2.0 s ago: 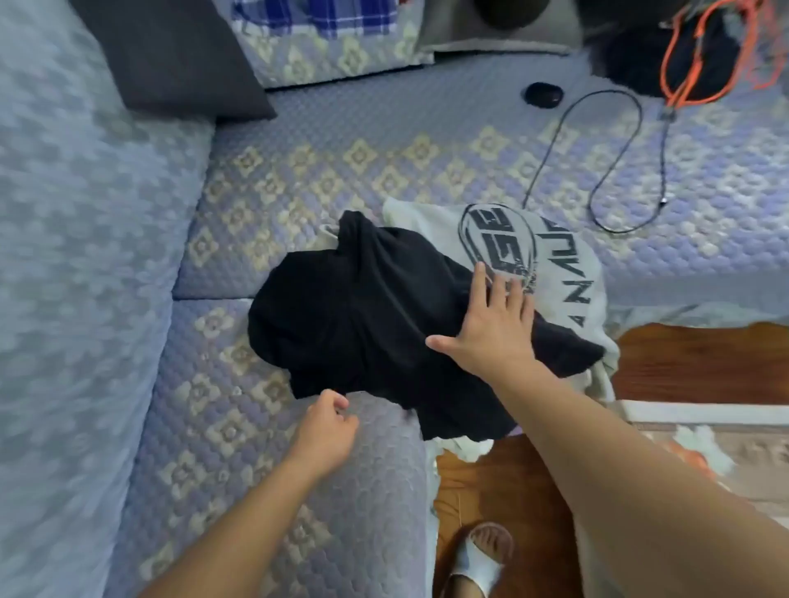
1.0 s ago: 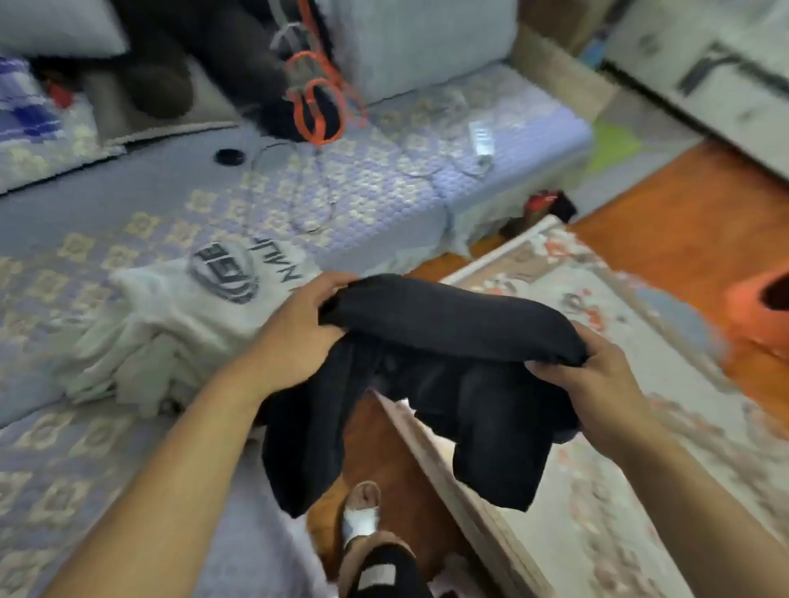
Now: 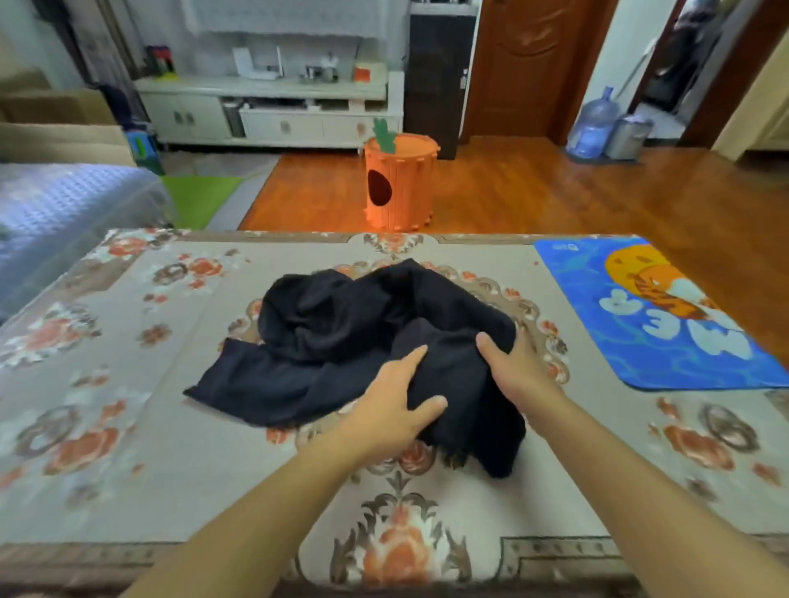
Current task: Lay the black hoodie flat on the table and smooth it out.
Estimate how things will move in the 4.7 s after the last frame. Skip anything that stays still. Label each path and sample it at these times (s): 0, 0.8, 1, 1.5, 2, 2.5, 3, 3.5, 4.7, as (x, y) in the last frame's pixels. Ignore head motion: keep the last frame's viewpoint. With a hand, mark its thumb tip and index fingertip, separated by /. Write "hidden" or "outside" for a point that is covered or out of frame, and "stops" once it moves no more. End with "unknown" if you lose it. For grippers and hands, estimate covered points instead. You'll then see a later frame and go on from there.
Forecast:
black hoodie: (376, 339) (376, 340) (379, 358) (373, 362) (374, 305) (445, 332) (431, 307) (395, 369) (435, 370)
left hand: (445, 395)/(423, 340) (222, 298)/(233, 287) (216, 379)/(235, 352) (289, 422)/(298, 384) (220, 209)/(220, 189) (338, 387)/(329, 355) (224, 362)/(234, 353) (270, 382)/(264, 353) (293, 364)/(282, 361)
right hand: (478, 327)/(502, 318) (550, 334)/(548, 289) (554, 359)/(547, 331) (445, 469)/(445, 388) (462, 294)/(461, 292) (571, 352)/(575, 332) (399, 335)/(386, 324) (473, 326)/(455, 342) (494, 269)/(501, 288)

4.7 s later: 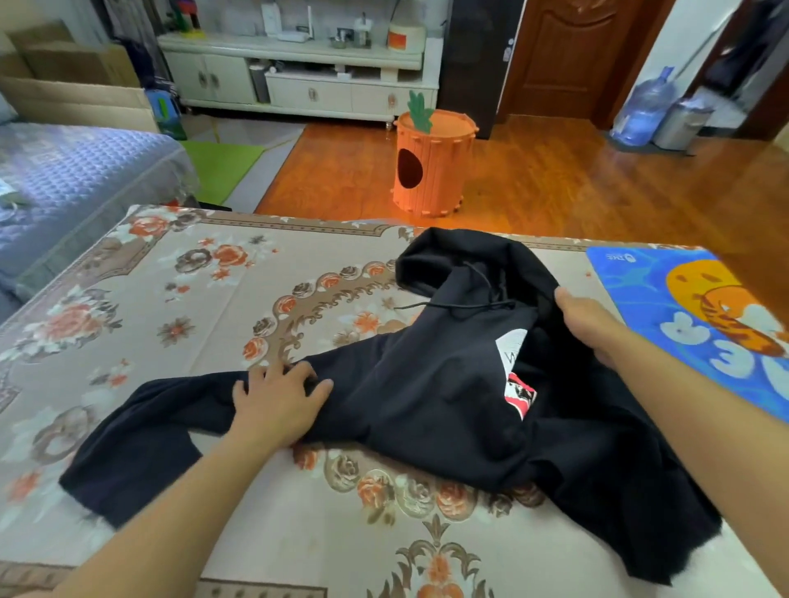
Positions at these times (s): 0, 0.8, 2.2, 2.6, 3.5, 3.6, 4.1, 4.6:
black hoodie: (481, 401) (355, 332) (389, 369) (382, 363) (399, 406) (396, 406) (443, 426) (448, 429)
left hand: (326, 381)/(313, 373) (140, 168)/(137, 149) (280, 400)/(295, 392) (265, 492)/(269, 429) (190, 543)/(204, 505) (169, 549)/(193, 513) (215, 593)/(239, 593) (327, 462)/(331, 431)
right hand: (555, 289)/(556, 309) (541, 144)/(524, 147) (588, 404)/(581, 385) (407, 452)/(396, 424) (559, 430)/(564, 424) (536, 423)/(559, 428) (647, 427)/(648, 422) (581, 409)/(582, 382)

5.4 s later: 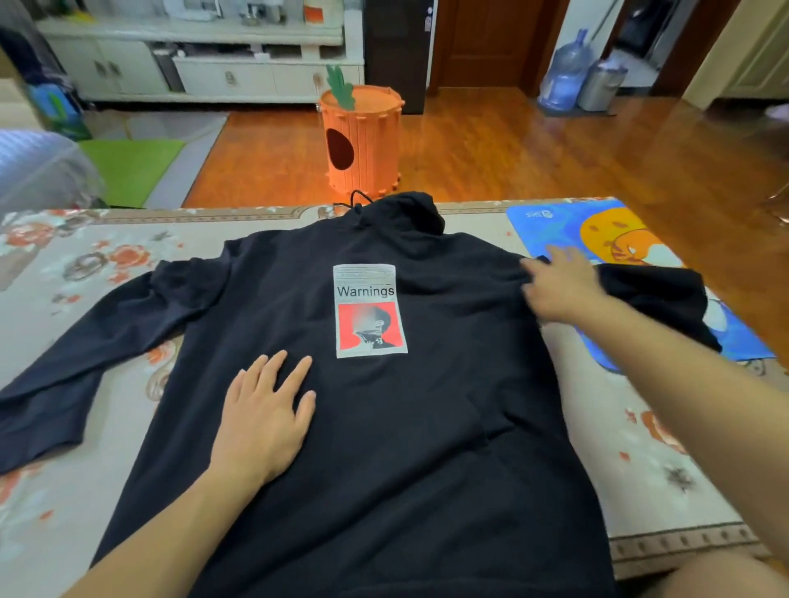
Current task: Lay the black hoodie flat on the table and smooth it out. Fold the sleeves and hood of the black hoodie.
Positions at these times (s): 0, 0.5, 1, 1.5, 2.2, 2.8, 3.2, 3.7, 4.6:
black hoodie: (370, 395) (370, 387) (351, 383) (316, 382) (257, 345) (269, 347) (263, 323) (242, 359) (362, 347)
left hand: (307, 392)/(301, 361) (307, 394)/(303, 361) (49, 397)/outside outside outside (15, 341)/(4, 321) outside outside (244, 278)/(234, 257)
right hand: (526, 280)/(531, 261) (403, 291)/(417, 278) (357, 314)/(366, 286) (354, 312)/(366, 285) (198, 264)/(195, 245) (219, 263)/(219, 243) (211, 233)/(224, 215) (199, 327)/(197, 305) (406, 182)/(412, 191)

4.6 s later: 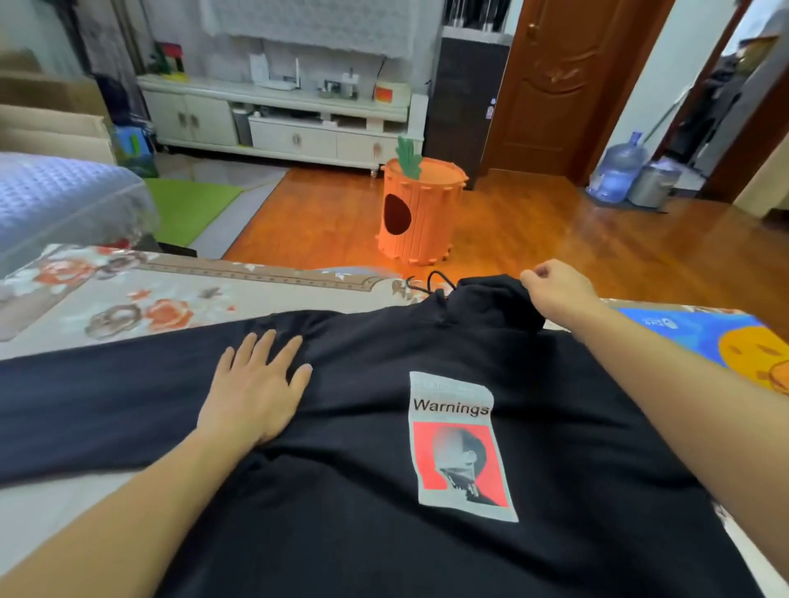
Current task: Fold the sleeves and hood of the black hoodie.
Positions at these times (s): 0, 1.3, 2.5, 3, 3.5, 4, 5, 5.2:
black hoodie: (450, 487) (455, 505) (428, 477) (388, 472) (264, 439) (325, 526) outside (431, 567)
left hand: (306, 364)/(295, 332) (419, 309)/(400, 281) (231, 329)/(226, 311) outside outside (41, 546)/(7, 532) outside/(465, 514) (577, 489)/(558, 434)
right hand: (525, 270)/(528, 282) (496, 409)/(497, 362) (531, 365)/(535, 338) (253, 367)/(250, 330) (258, 294)/(267, 281) (357, 462)/(360, 416) outside outside

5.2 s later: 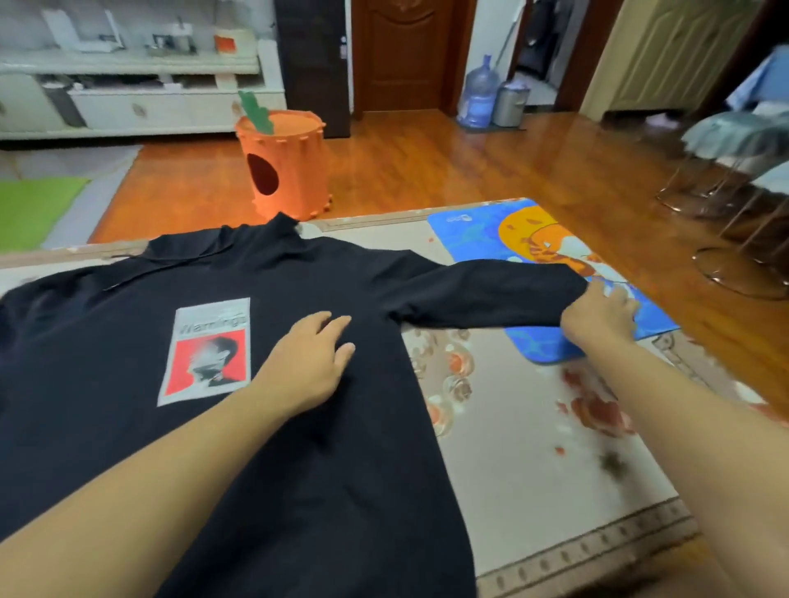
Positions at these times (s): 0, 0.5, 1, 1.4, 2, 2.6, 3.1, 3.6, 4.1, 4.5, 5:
black hoodie: (228, 413) (289, 373) (285, 365) (289, 358) (288, 364) (236, 395) (255, 389) (245, 384) (238, 395) (239, 396) (237, 387)
left hand: (350, 341)/(344, 311) (414, 323)/(394, 282) (410, 324)/(402, 292) (402, 320)/(404, 293) (406, 316)/(413, 297) (405, 298)/(411, 289) (93, 315)/(76, 296) (82, 314)/(58, 294) outside outside (98, 286)/(91, 273)
right hand: (580, 310)/(599, 287) (662, 220)/(666, 204) (614, 299)/(641, 280) (643, 223)/(641, 220) (614, 331)/(607, 306) (472, 276)/(475, 266) (318, 230)/(336, 234) (161, 226)/(184, 223) (153, 245)/(168, 244) stops

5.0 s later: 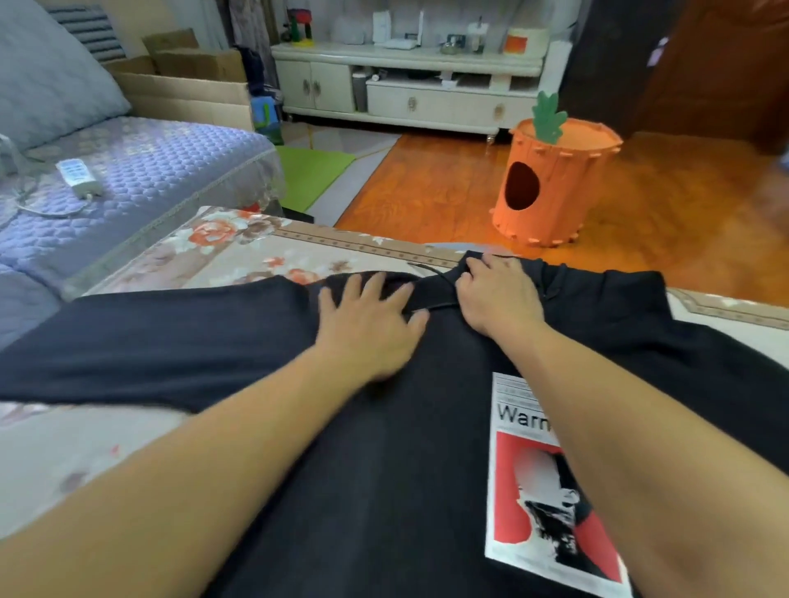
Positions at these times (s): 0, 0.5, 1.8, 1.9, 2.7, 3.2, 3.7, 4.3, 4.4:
black hoodie: (475, 462) (498, 451) outside outside outside outside outside outside outside
left hand: (417, 311)/(403, 286) (396, 318)/(371, 284) (575, 521)/(531, 437) (556, 590)/(538, 471) outside unknown
right hand: (474, 268)/(475, 270) (606, 257)/(628, 276) outside/(775, 427) outside unknown

